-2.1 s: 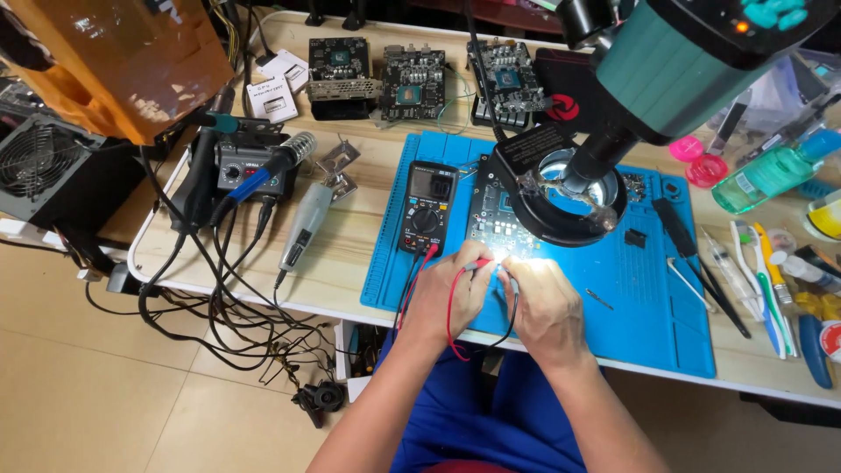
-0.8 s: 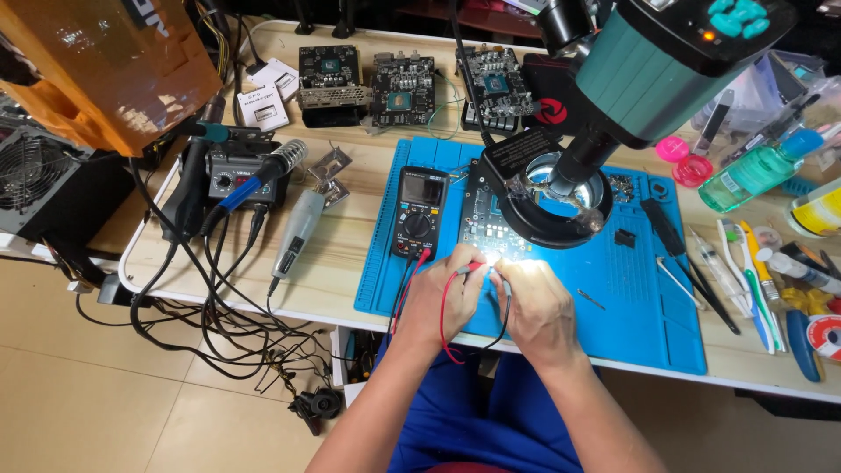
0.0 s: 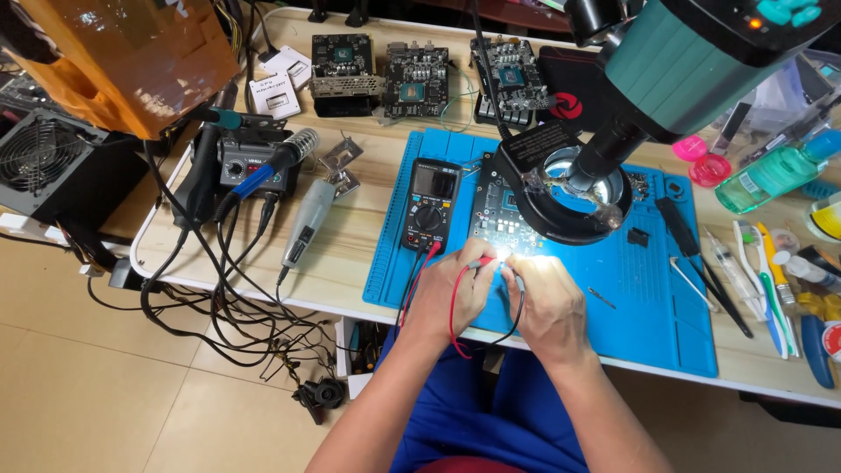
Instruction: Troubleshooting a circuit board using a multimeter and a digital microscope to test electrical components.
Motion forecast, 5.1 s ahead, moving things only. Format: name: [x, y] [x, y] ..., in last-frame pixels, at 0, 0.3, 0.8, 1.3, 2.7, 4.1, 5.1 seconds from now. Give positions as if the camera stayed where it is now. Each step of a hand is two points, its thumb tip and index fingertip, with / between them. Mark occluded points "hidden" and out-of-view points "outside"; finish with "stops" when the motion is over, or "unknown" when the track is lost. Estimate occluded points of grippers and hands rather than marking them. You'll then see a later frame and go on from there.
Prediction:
black multimeter probe: [516, 279] [539, 273] [570, 261] stops
right hand: [502, 270]/[506, 262] [522, 260]/[522, 255] [548, 253]/[543, 254] [546, 249]/[541, 253] [544, 249]/[533, 260] [545, 249]/[539, 252] [544, 249]/[538, 253]

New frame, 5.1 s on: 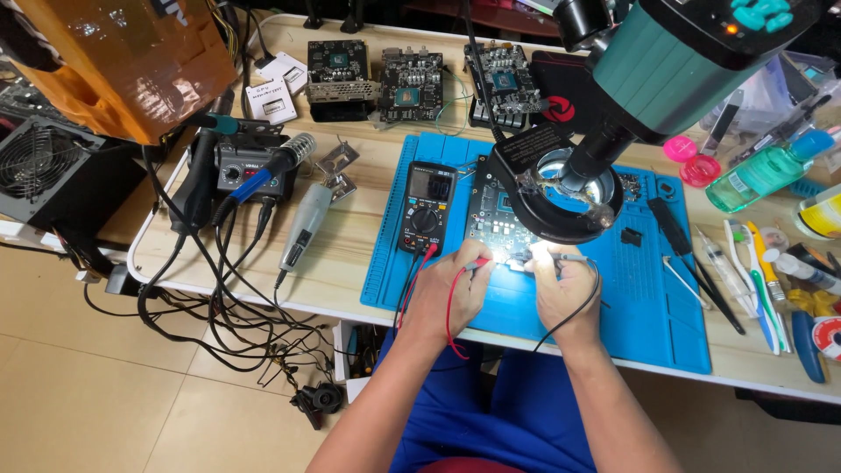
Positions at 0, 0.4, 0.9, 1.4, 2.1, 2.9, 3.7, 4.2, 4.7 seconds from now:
black multimeter probe: [568, 258] [568, 258] [567, 258] [568, 258] [563, 259] [562, 263] [561, 264] [569, 262] [548, 271]

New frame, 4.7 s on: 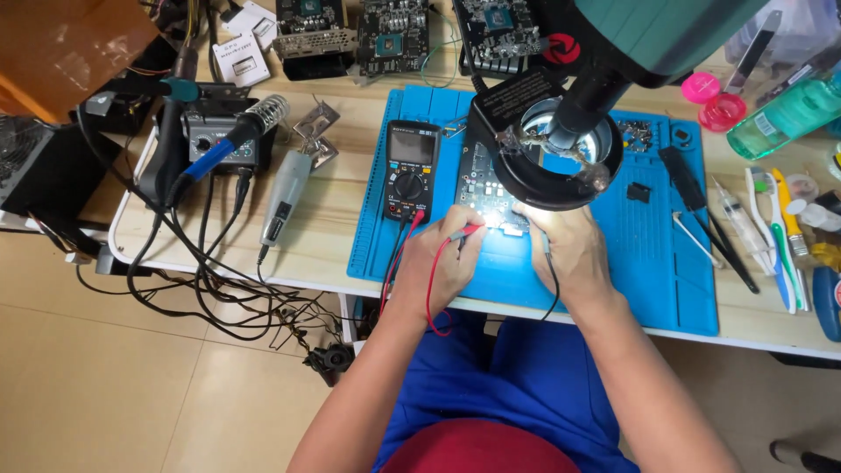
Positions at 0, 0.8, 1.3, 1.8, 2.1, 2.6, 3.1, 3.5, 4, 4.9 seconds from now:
black multimeter probe: [543, 239] [523, 253] [525, 252] [529, 252] [529, 252] [528, 251] [528, 250] [529, 249] [563, 224] [566, 222]
right hand: [532, 211]/[515, 207] [504, 229]/[510, 228] [506, 228]/[514, 230] [504, 227]/[515, 233] [504, 226]/[516, 232] [506, 227]/[512, 227] [506, 227]/[510, 227] [512, 226]/[508, 220] [533, 219]/[535, 209] [524, 217]/[538, 211]

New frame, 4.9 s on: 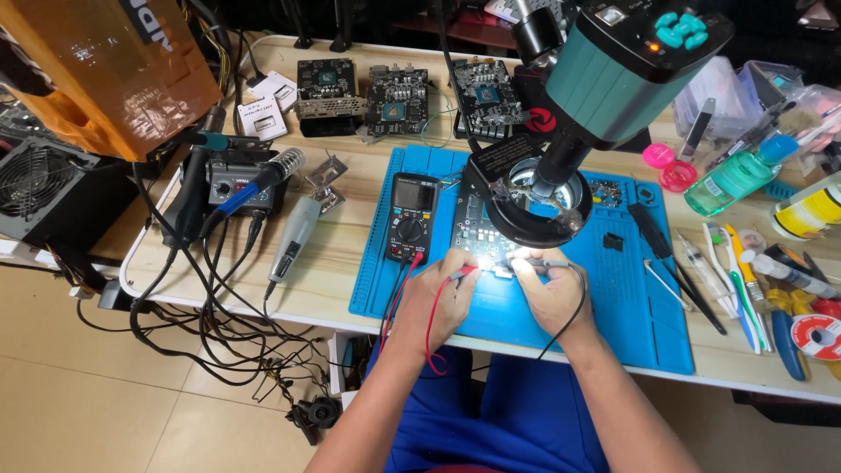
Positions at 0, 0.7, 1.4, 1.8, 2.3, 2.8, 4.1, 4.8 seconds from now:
red multimeter probe: [461, 272] [462, 272] [464, 272] [471, 261] stops

